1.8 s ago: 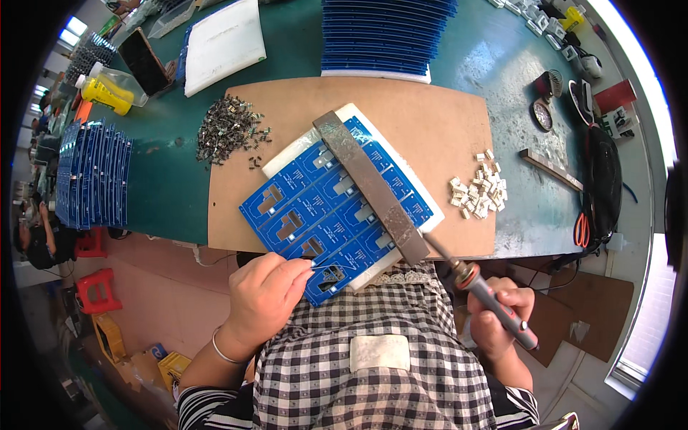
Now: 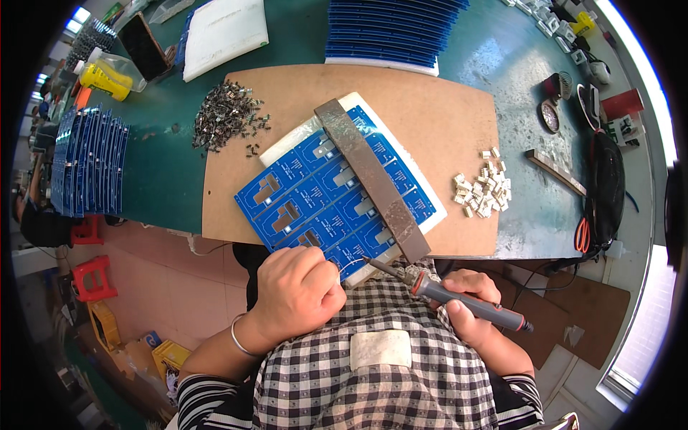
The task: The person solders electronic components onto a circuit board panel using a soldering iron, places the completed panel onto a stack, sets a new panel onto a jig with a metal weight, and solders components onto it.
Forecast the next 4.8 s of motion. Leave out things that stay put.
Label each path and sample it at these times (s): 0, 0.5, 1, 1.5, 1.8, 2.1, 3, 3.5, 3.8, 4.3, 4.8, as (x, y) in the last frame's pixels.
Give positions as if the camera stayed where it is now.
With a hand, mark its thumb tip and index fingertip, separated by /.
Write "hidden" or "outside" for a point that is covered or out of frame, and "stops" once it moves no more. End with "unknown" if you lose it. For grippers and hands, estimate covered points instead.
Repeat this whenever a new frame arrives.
gray and orange soldering iron: (443, 295) (444, 296) (442, 291) (442, 287) (440, 284) (436, 278) (428, 274) (438, 274) (430, 269) (427, 266) (424, 260)
thin silver solder wire: (349, 264) (354, 263) (354, 256) (355, 250) (350, 243) (338, 243) (341, 238) (337, 240) (339, 237) (340, 231) (339, 222)
left hand: (323, 277)/(324, 281) (328, 276)/(329, 282) (331, 269)/(330, 276) (333, 261)/(330, 269) (329, 252)/(331, 255) (325, 253)/(322, 252) (327, 247)/(325, 247) (319, 248)/(318, 243) (326, 248)/(323, 245) (330, 242)/(327, 241) (329, 232)/(327, 230)
right hand: (443, 305)/(446, 284) (445, 310)/(449, 285) (444, 304)/(447, 281) (439, 297)/(444, 278) (436, 297)/(441, 275) (433, 293)/(442, 269) (424, 288)/(433, 265) (436, 290)/(445, 265) (428, 285)/(437, 262) (426, 284)/(434, 259) (423, 277)/(431, 251)

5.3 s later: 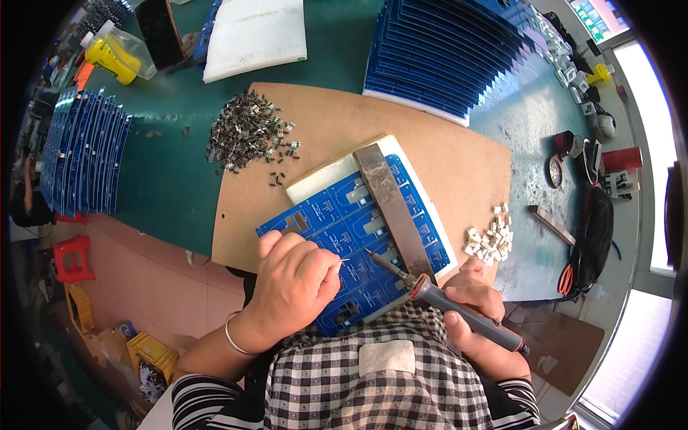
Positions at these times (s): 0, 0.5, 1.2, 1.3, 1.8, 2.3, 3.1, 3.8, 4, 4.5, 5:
gray and orange soldering iron: (442, 300) (429, 296) (427, 293) (427, 294) (406, 282) (449, 280) (428, 286) (436, 280) (432, 283) (433, 279) (430, 275)
thin silver solder wire: (345, 259) (349, 255) (365, 284) (368, 288) (384, 314) (322, 260) (325, 255) (329, 252) (328, 251) (329, 250) (328, 245)
left hand: (333, 264)/(336, 263) (331, 261)/(332, 268) (333, 248)/(332, 253) (332, 245)/(331, 248) (375, 316)/(377, 308) (288, 275)/(285, 274) (295, 270)/(291, 272) (298, 265)/(297, 264) (298, 264)/(295, 264) stops
right hand: (438, 316)/(448, 295) (426, 310)/(434, 289) (425, 307)/(433, 286) (425, 308)/(434, 286) (383, 316)/(396, 306) (450, 305)/(451, 281) (434, 302)/(429, 275) (442, 297)/(436, 272) (440, 300)/(433, 275) (442, 293)/(432, 269) (438, 289)/(429, 264)

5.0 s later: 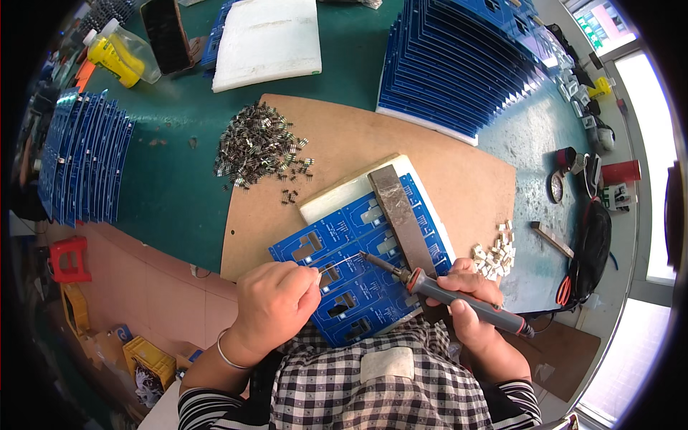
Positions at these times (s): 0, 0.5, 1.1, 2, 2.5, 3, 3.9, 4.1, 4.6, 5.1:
gray and orange soldering iron: (440, 292) (457, 287) (432, 267) (430, 269) (432, 277) (428, 266) (432, 282) stops
thin silver solder wire: (340, 263) (328, 257) (323, 231) (330, 236) (335, 241) (331, 231) (336, 246) (336, 245) (336, 241) (341, 246)
left hand: (311, 276)/(310, 277) (303, 272)/(302, 270) (296, 243)/(295, 247) (306, 248)/(305, 247) (310, 252)/(312, 247) (305, 242)/(307, 241) (309, 256)/(312, 256) (308, 253)/(312, 253) (309, 251)/(313, 251) (315, 255)/(319, 250)
right hand: (447, 306)/(438, 282) (466, 308)/(470, 282) (433, 282)/(442, 262) (431, 282)/(440, 265) (432, 286)/(442, 271) (429, 278)/(435, 262) (435, 294)/(442, 277) (432, 292)/(440, 275) (433, 290)/(441, 275) (428, 295)/(439, 279)

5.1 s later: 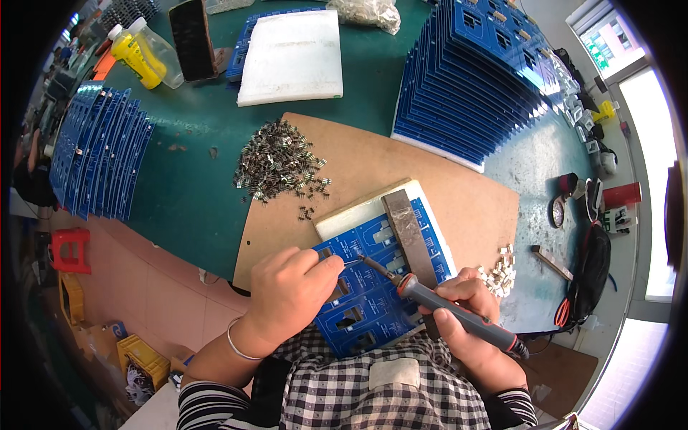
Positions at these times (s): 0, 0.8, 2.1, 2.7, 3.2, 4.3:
gray and orange soldering iron: (434, 301) (509, 254) (491, 244) (487, 239) (492, 245) (486, 258)
thin silver solder wire: (353, 262) (403, 207) (418, 212) (416, 215) (413, 217) hidden
left hand: (327, 270)/(332, 265) (374, 212)/(382, 212) (398, 222)/(399, 220) (402, 219)/(402, 216) (398, 217)/(401, 215) (399, 232)/(404, 228)
right hand: (432, 311)/(443, 297) (496, 251)/(497, 242) (477, 240)/(473, 234) (475, 233)/(467, 229) (480, 240)/(474, 236) (472, 254)/(471, 246)

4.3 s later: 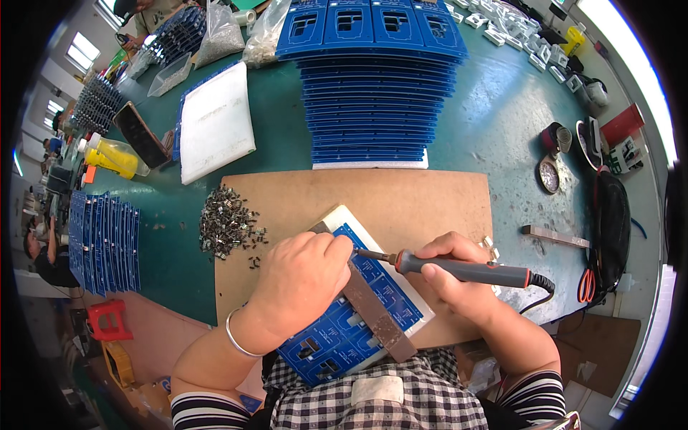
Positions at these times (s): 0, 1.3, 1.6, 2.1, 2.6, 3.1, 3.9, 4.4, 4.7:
gray and orange soldering iron: (441, 268) (459, 286) (456, 289) (454, 285) (450, 278) (465, 294) (455, 292) (471, 305) (474, 311)
thin silver solder wire: hidden (358, 274) (361, 274) (364, 267) (365, 275) (365, 282) (365, 287) (365, 290) (379, 300)
left hand: (336, 261)/(336, 258) (339, 282)/(337, 282) (345, 284)/(341, 284) (347, 279)/(343, 283) (347, 270)/(345, 273) (347, 290)/(344, 288) (350, 281)/(352, 280) (351, 296)/(353, 286) (356, 306)/(362, 301)
right hand: (419, 268)/(420, 258) (442, 289)/(443, 276) (439, 291)/(440, 278) (439, 289)/(438, 275) (434, 281)/(434, 269) (449, 297)/(448, 285) (437, 297)/(436, 282) (453, 309)/(454, 293) (458, 316)/(459, 301)

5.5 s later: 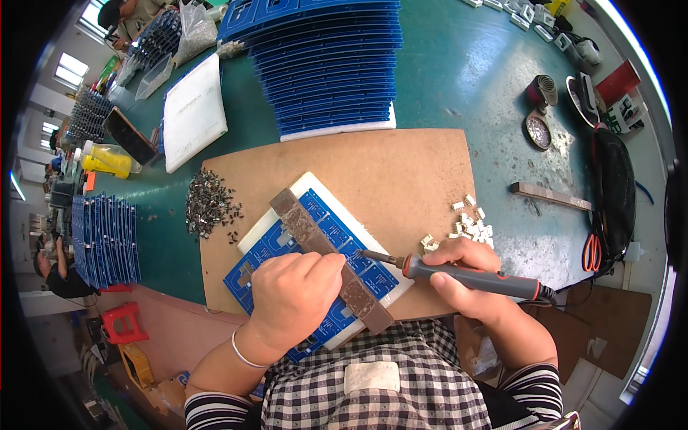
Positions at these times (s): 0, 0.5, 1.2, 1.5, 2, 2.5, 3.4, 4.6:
gray and orange soldering iron: (447, 274) (451, 270) (457, 285) (456, 283) (457, 285) (479, 300) (478, 296) (468, 302)
thin silver solder wire: (350, 256) (350, 262) (355, 269) (355, 267) (353, 267) (364, 276) (367, 282) (378, 280)
left hand: (332, 267)/(335, 264) (335, 272)/(336, 269) (337, 277)/(335, 281) (339, 276)/(339, 278) (335, 276)/(339, 275) (341, 289)/(347, 286) (349, 298)/(355, 291) (362, 298)/(367, 289)
right hand: (428, 279)/(430, 263) (431, 275)/(431, 260) (432, 290)/(435, 275) (432, 289)/(433, 273) (434, 289)/(436, 273) (458, 307)/(460, 289) (458, 303)/(461, 285) (449, 311)/(453, 292)

